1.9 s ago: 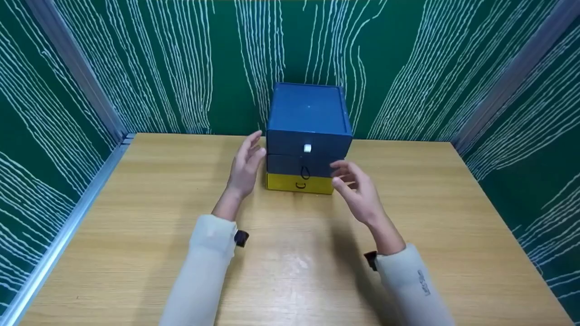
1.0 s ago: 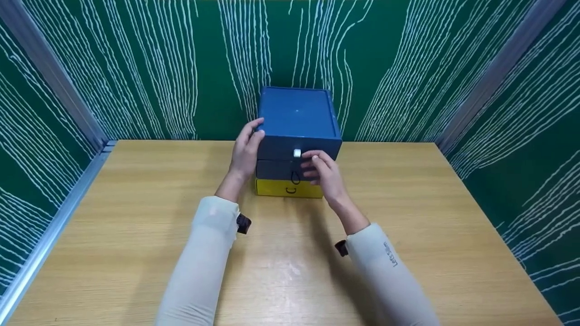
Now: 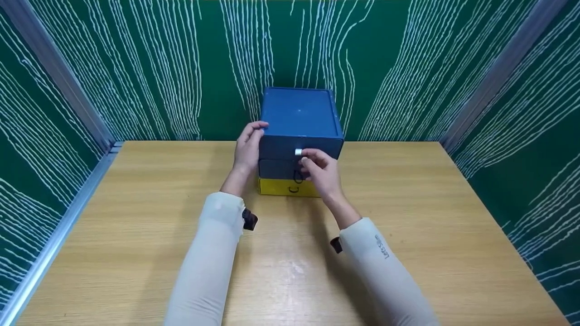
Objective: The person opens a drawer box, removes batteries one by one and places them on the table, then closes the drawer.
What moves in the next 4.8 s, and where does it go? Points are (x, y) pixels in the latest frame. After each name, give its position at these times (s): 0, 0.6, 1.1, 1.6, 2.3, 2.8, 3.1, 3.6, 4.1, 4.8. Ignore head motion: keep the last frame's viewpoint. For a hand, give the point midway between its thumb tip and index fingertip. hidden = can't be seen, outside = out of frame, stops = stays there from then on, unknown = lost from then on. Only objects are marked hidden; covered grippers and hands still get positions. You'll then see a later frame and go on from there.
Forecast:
blue drawer with white pull tab: (300, 149) (299, 148) (300, 149) (300, 150) (300, 157) (301, 162) (301, 165) (301, 169) (301, 174) (302, 179)
right hand: (314, 154) (311, 155) (312, 155) (313, 157) (314, 165) (316, 171) (316, 175) (316, 180) (317, 185) (319, 189)

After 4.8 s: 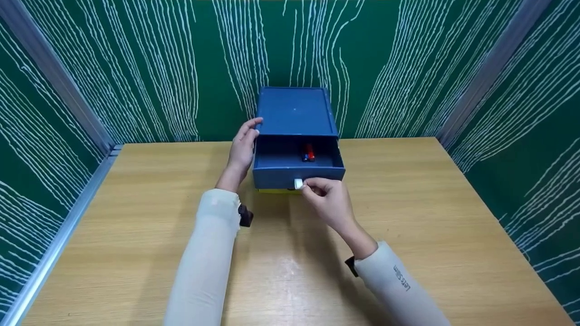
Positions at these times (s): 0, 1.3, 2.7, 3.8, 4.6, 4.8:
blue drawer with white pull tab: (297, 176) (298, 181) (300, 187) stops
right hand: (314, 186) (315, 191) (317, 198) (321, 204) (343, 202) (347, 196)

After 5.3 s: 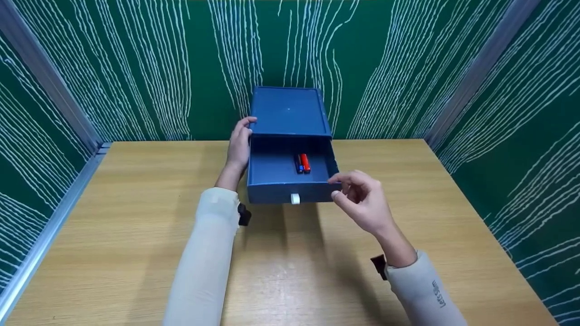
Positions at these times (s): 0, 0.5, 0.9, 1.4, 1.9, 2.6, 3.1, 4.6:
right hand: (344, 185) (342, 168) (334, 153) (329, 147) (324, 151) (318, 158) stops

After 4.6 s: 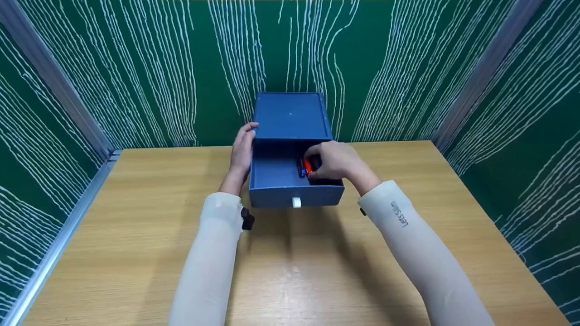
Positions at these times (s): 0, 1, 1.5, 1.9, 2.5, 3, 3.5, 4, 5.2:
red battery: (308, 167) (310, 166) (312, 165) (314, 165) (318, 163) (322, 161) (328, 158) (333, 156) (345, 164)
right hand: (318, 166) (320, 165) (322, 165) (325, 166) (328, 164) (332, 161) (338, 160) (343, 159) (355, 165)

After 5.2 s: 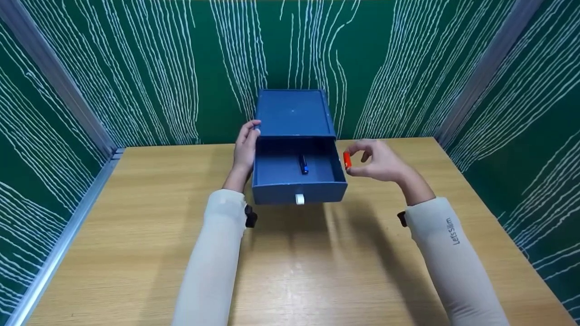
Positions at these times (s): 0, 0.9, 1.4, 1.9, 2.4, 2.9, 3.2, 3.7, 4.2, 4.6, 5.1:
red battery: (347, 160) (348, 171) (346, 175) (347, 179) (346, 184) (346, 188) (345, 191) (345, 196) stops
right hand: (357, 161) (358, 171) (355, 176) (354, 180) (354, 183) (353, 186) (352, 188) (353, 192) (353, 192) (354, 193) (356, 196)

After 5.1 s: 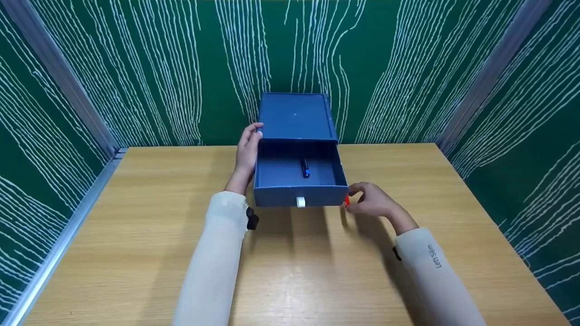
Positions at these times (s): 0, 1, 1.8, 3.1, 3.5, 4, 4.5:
right hand: (357, 200) (358, 205) (357, 208) (356, 210) (357, 205) (357, 191) (361, 183)

